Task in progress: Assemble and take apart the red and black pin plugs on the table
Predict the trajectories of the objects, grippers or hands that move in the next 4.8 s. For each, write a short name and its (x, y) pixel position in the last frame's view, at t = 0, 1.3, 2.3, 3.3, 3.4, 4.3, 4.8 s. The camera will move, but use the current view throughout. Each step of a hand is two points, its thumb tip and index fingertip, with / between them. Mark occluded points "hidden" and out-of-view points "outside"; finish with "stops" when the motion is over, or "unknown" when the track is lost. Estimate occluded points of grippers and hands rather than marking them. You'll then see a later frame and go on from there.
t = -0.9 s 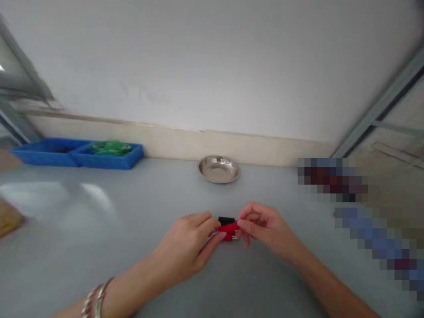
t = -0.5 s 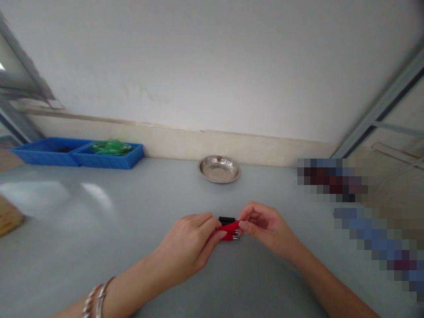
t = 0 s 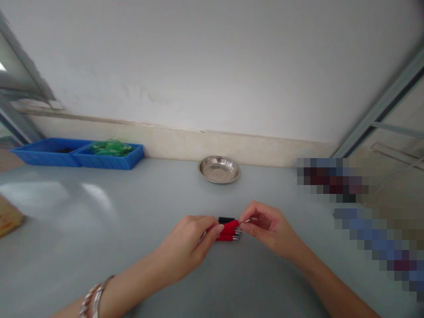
red pin plug: (230, 226) (220, 255) stops
red pin plug: (226, 238) (226, 238) (226, 238) (224, 240) (224, 241) (228, 227) (229, 225)
left hand: (222, 227)/(218, 245) (212, 259)/(215, 253) (215, 260)/(213, 258) (210, 237)/(211, 239) (209, 238)/(210, 239) (218, 230)/(218, 231) (219, 228)/(217, 234)
right hand: (239, 227)/(243, 227) (253, 219)/(251, 220) (249, 218)/(246, 219) (246, 218)/(245, 220) (245, 219)/(244, 221) (235, 221)/(243, 236) (237, 223)/(243, 233)

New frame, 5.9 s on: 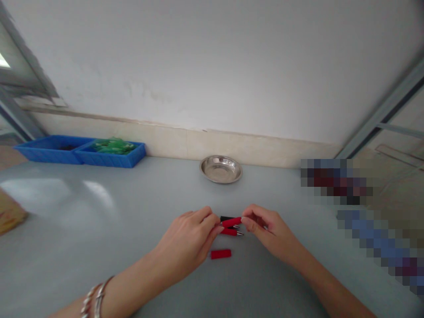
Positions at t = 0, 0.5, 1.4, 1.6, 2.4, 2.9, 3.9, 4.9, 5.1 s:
red pin plug: (231, 223) (231, 221) (230, 219) (225, 221) (220, 232) (220, 234) (221, 244) stops
left hand: (221, 226)/(219, 233) (219, 224)/(218, 234) (219, 222)/(218, 234) (214, 223)/(210, 232) (207, 231)/(202, 239) (209, 234)/(204, 242) (213, 230)/(209, 230) (217, 231)/(217, 233) (217, 229)/(217, 232)
right hand: (240, 218)/(242, 228) (242, 221)/(240, 220) (246, 218)/(245, 221) (248, 215)/(245, 213) (251, 221)/(249, 221) (240, 238)/(236, 234) (238, 228)/(235, 228) (237, 222)/(240, 236) (238, 222)/(240, 234)

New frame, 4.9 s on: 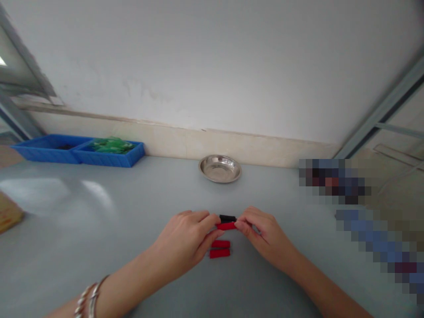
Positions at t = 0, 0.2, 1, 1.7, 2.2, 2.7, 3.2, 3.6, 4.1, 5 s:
red pin plug: (226, 226) (226, 226) (220, 213) (223, 220) stops
left hand: (217, 231)/(216, 233) (216, 228)/(216, 232) (214, 219)/(214, 220) (217, 226)/(217, 226) (215, 226)/(214, 229) (216, 226)/(214, 230) (216, 226)/(216, 229) (215, 226)/(215, 231) (215, 230)/(215, 234) (215, 225)/(212, 232)
right hand: (236, 222)/(239, 235) (237, 222)/(239, 234) (228, 208)/(234, 219) (232, 213)/(246, 230) (231, 217)/(241, 234) (230, 220)/(238, 237) (231, 221)/(237, 237) (231, 222)/(236, 237) (232, 219)/(238, 235) (232, 222)/(231, 223)

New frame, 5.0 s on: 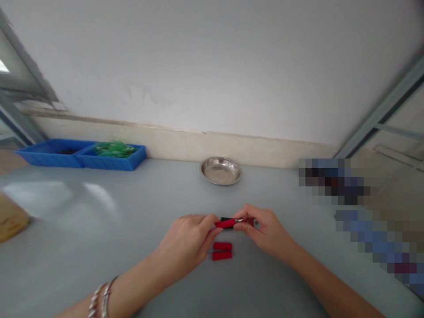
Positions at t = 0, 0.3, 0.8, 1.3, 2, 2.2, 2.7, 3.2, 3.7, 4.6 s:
red pin plug: (225, 223) (225, 225) (226, 225) (222, 229) (220, 235) stops
left hand: (217, 228)/(214, 234) (218, 229)/(214, 236) (217, 230)/(214, 236) (215, 231)/(213, 235) (212, 235)/(212, 238) (212, 235)/(212, 238) (212, 234)/(213, 237) (212, 233)/(212, 241) (214, 231)/(214, 234) (212, 229)/(214, 225)
right hand: (234, 224)/(233, 226) (231, 226)/(233, 225) (234, 221)/(234, 223) (244, 214)/(242, 217) (247, 217)/(244, 222) (247, 218)/(244, 222) (236, 220)/(237, 222) (235, 231)/(233, 228) (235, 230)/(234, 229) (234, 221)/(233, 222)

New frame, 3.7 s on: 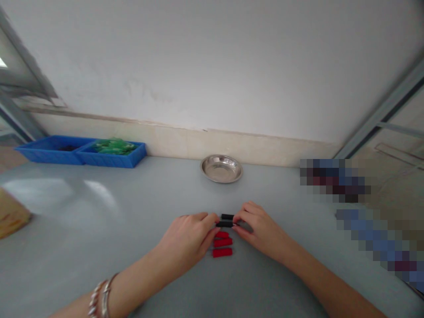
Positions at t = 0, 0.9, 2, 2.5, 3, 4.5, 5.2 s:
left hand: (215, 229)/(214, 231) (213, 226)/(215, 222) (214, 223)/(216, 223) (214, 223)/(215, 224) (214, 222)/(215, 222) (213, 223)/(214, 225) (216, 224)/(218, 225)
right hand: (235, 227)/(234, 227) (235, 218)/(234, 220) (235, 215)/(241, 228) (233, 216)/(236, 222) (235, 218)/(236, 221) stops

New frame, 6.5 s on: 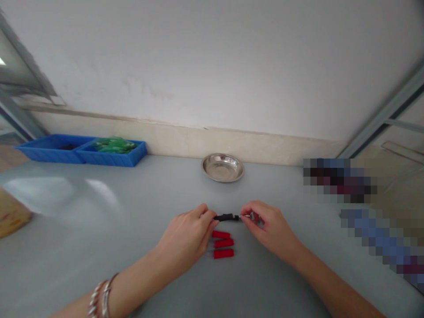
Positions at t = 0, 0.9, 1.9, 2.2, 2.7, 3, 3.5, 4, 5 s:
black pin plug: (224, 217) (219, 223) (220, 224) (220, 226) stops

